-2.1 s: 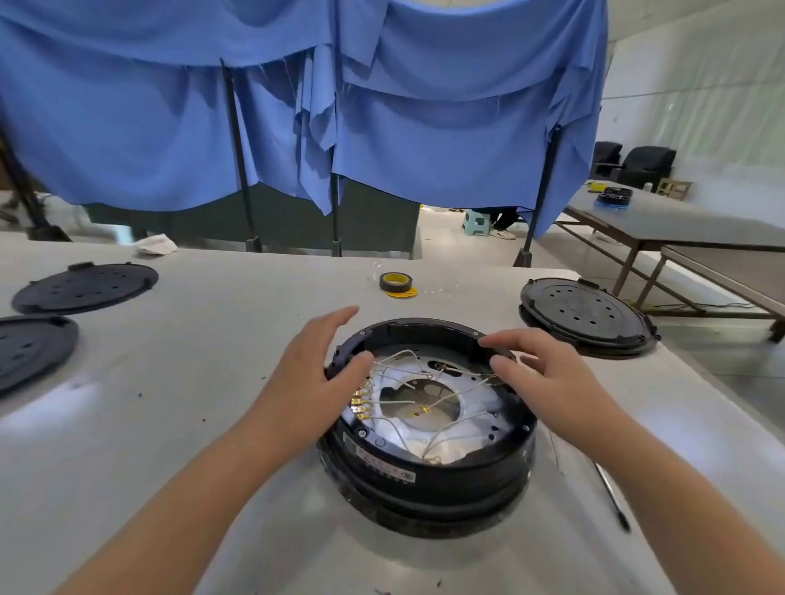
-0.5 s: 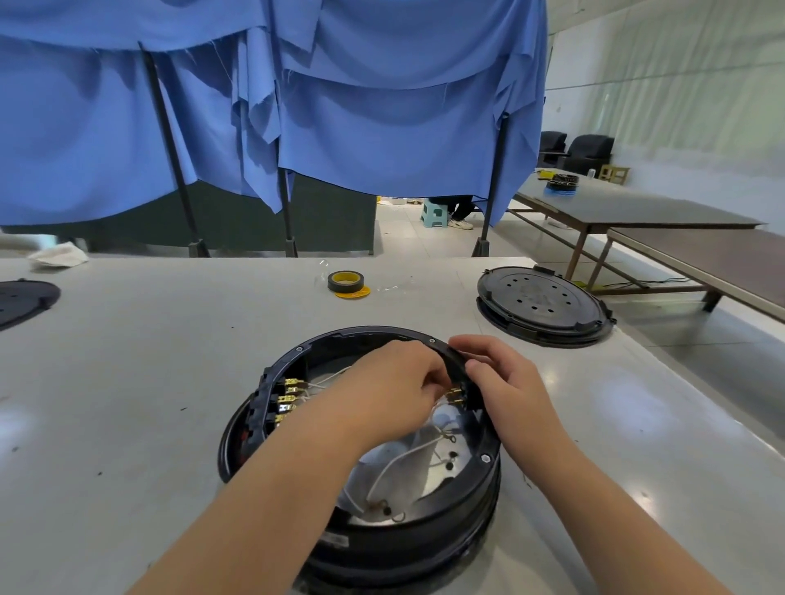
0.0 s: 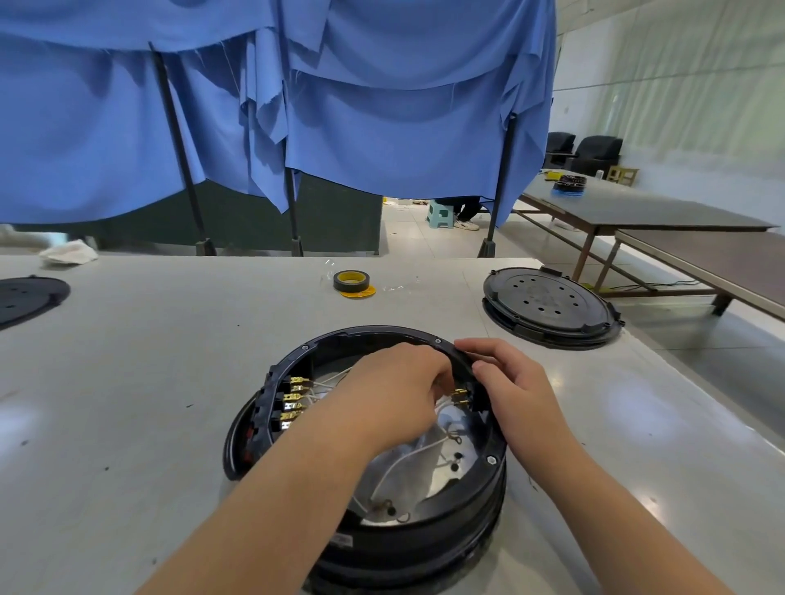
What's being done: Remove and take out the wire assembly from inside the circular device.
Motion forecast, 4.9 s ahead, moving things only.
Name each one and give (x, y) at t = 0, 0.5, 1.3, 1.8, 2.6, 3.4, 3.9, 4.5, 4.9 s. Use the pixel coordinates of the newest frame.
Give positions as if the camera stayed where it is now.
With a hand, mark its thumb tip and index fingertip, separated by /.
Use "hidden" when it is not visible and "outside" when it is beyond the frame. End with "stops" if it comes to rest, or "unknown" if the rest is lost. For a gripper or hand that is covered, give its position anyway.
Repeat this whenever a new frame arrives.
short white wire with metal terminals: hidden hidden hidden hidden (434, 387) (458, 363) (495, 333) (474, 346) hidden
left hand: (430, 381)/(452, 383) (431, 387)/(448, 386) (430, 381)/(446, 381) (434, 378)/(449, 377) (416, 377)/(428, 379) (458, 369)/(454, 368) (429, 388)/(417, 335) (424, 386)/(414, 359) (432, 375)/(422, 359)
right hand: (476, 365)/(453, 346) (476, 366)/(452, 348) (476, 367)/(452, 348) (474, 368)/(452, 352) (476, 377)/(452, 365) (462, 366)/(457, 370) (529, 326)/(524, 325) (480, 334)/(469, 333) (472, 378)/(448, 351)

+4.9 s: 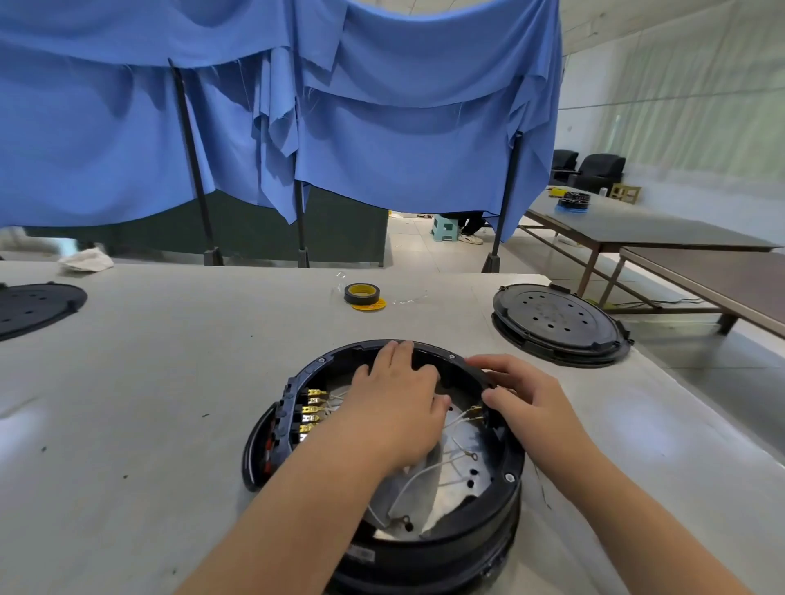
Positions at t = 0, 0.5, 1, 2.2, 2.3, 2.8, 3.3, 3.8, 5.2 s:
short white wire with metal terminals: (453, 428) (467, 421) (472, 414) (470, 415) (451, 427) (463, 408) (474, 388) (571, 359) hidden
left hand: (447, 390)/(435, 374) (472, 398)/(473, 403) (460, 400)/(470, 396) (450, 412)/(463, 393) (439, 415)/(449, 395) (475, 373)/(474, 372) (479, 378)/(475, 368) (492, 380)/(468, 363) (466, 413)/(465, 428)
right hand: (486, 394)/(463, 366) (494, 397)/(466, 371) (494, 397)/(467, 371) (494, 398)/(467, 370) (493, 397)/(467, 370) (482, 390)/(467, 375) (480, 382)/(476, 390) (586, 356)/(581, 352) (467, 375)/(447, 362)

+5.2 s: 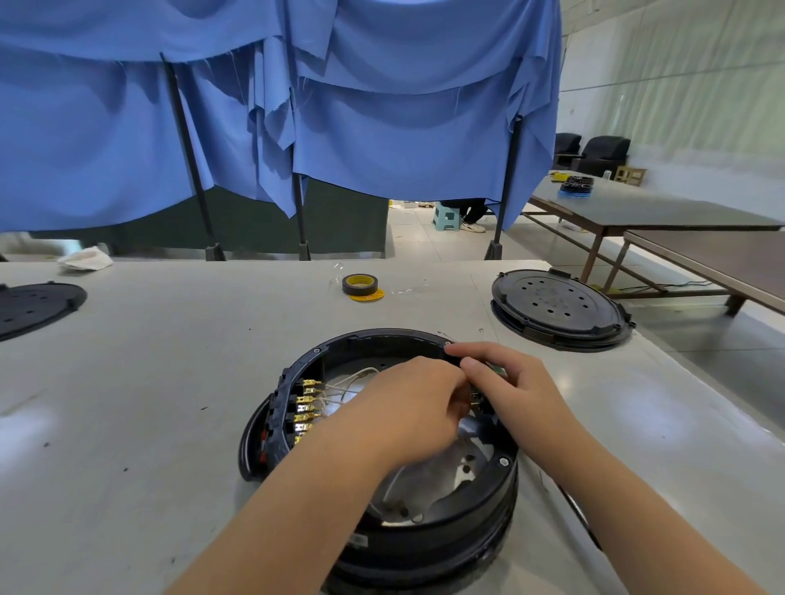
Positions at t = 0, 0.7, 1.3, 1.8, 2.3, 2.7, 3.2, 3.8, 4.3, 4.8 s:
white wire with brass ring terminal: hidden hidden hidden hidden hidden (360, 393) (360, 393) (337, 394) (334, 402) (337, 402)
left hand: (462, 399)/(461, 414) (462, 403)/(466, 401) (450, 400)/(458, 407) (467, 384)/(464, 398) (398, 335)/(404, 334) (302, 357)/(307, 329) (290, 401)/(297, 369) (301, 406)/(308, 373) stops
right hand: (463, 361)/(442, 349) (488, 383)/(446, 361) (489, 382)/(449, 365) (487, 382)/(447, 368) (487, 379)/(445, 367) (488, 382)/(445, 370) (495, 378)/(445, 364) (329, 387)/(318, 384) (313, 389)/(313, 388) (314, 386)/(312, 387)

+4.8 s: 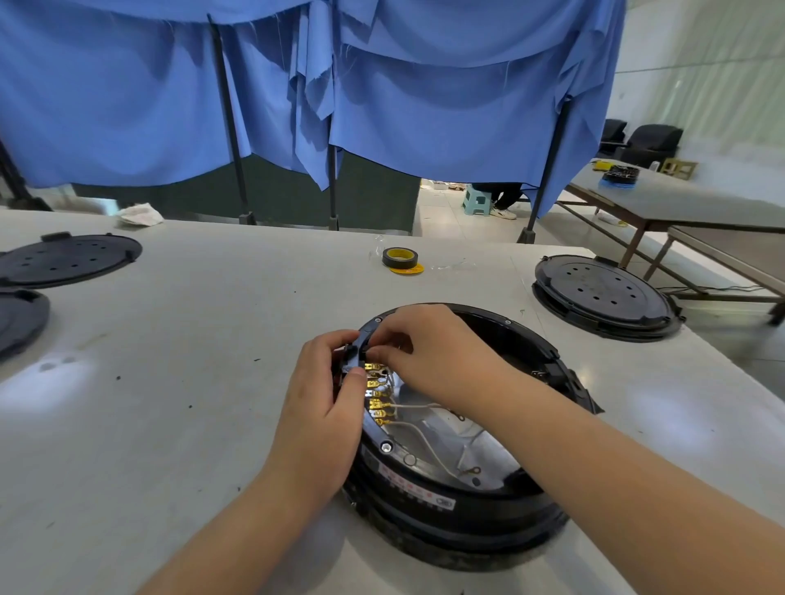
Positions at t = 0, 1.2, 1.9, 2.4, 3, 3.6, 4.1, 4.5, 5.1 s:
white wire with brass ring terminal: (385, 366) (388, 360) (393, 356) (395, 354) (416, 346) (477, 306) hidden hidden hidden
right hand: (366, 347)/(364, 348) (378, 345)/(364, 346) (381, 349)/(374, 354) (384, 347)/(374, 349) (412, 319)/(399, 320) (444, 251)/(429, 251) (493, 287)/(483, 287) (485, 333)/(482, 336) (479, 299)/(471, 296)

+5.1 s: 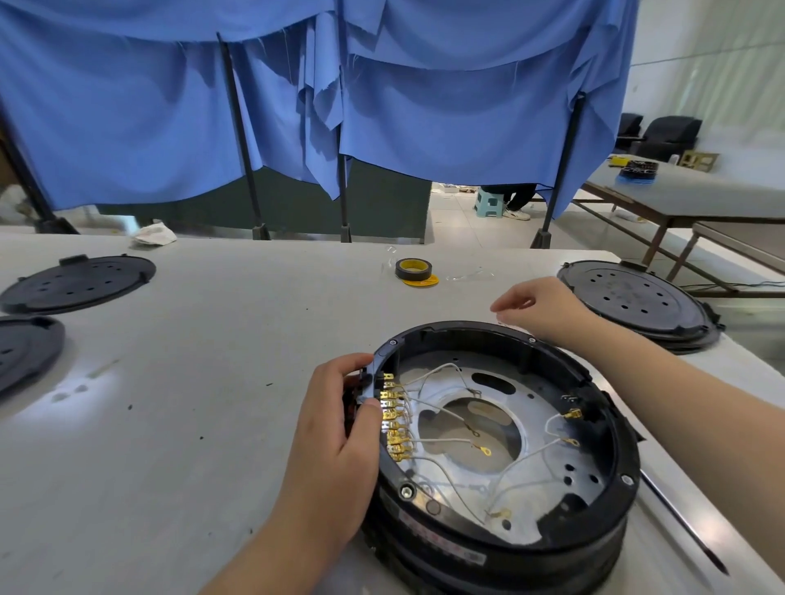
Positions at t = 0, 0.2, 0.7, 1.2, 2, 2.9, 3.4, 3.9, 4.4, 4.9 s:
white wire with brass ring terminal: (442, 409) (442, 409) (405, 402) (405, 403) (424, 398) (431, 402) (428, 405) (456, 361) (570, 353) (542, 340)
right hand: (499, 314)/(490, 310) (479, 285)/(463, 284) (384, 393)/(377, 391) (382, 395)/(382, 395) (380, 412)/(384, 415) (384, 416)/(380, 421) (396, 414)/(396, 428) (426, 329)/(429, 334) (534, 338)/(536, 347) (505, 343)/(503, 349)

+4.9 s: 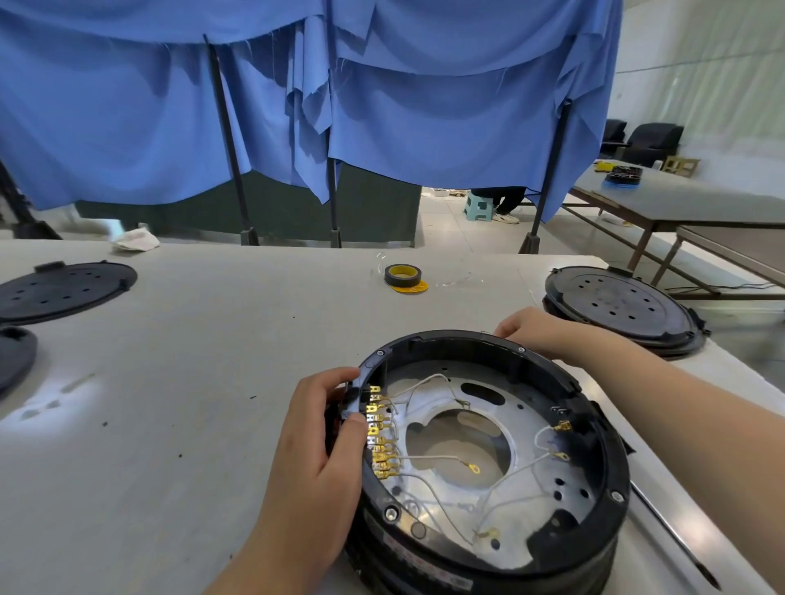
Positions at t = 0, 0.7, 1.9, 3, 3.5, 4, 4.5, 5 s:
white wire with brass ring terminal: (531, 347) (497, 331) (506, 335) stops
white wire with brass ring terminal: (435, 458) (435, 458) (435, 458) (403, 463) (403, 462) (404, 462) (411, 456) (528, 307)
right hand: (495, 350)/(492, 356) (481, 318)/(486, 325) (457, 298)/(457, 301) (366, 462)/(373, 467) (368, 465)/(376, 469) (371, 462)/(380, 467) (379, 455)/(388, 464) (489, 305)/(483, 303)

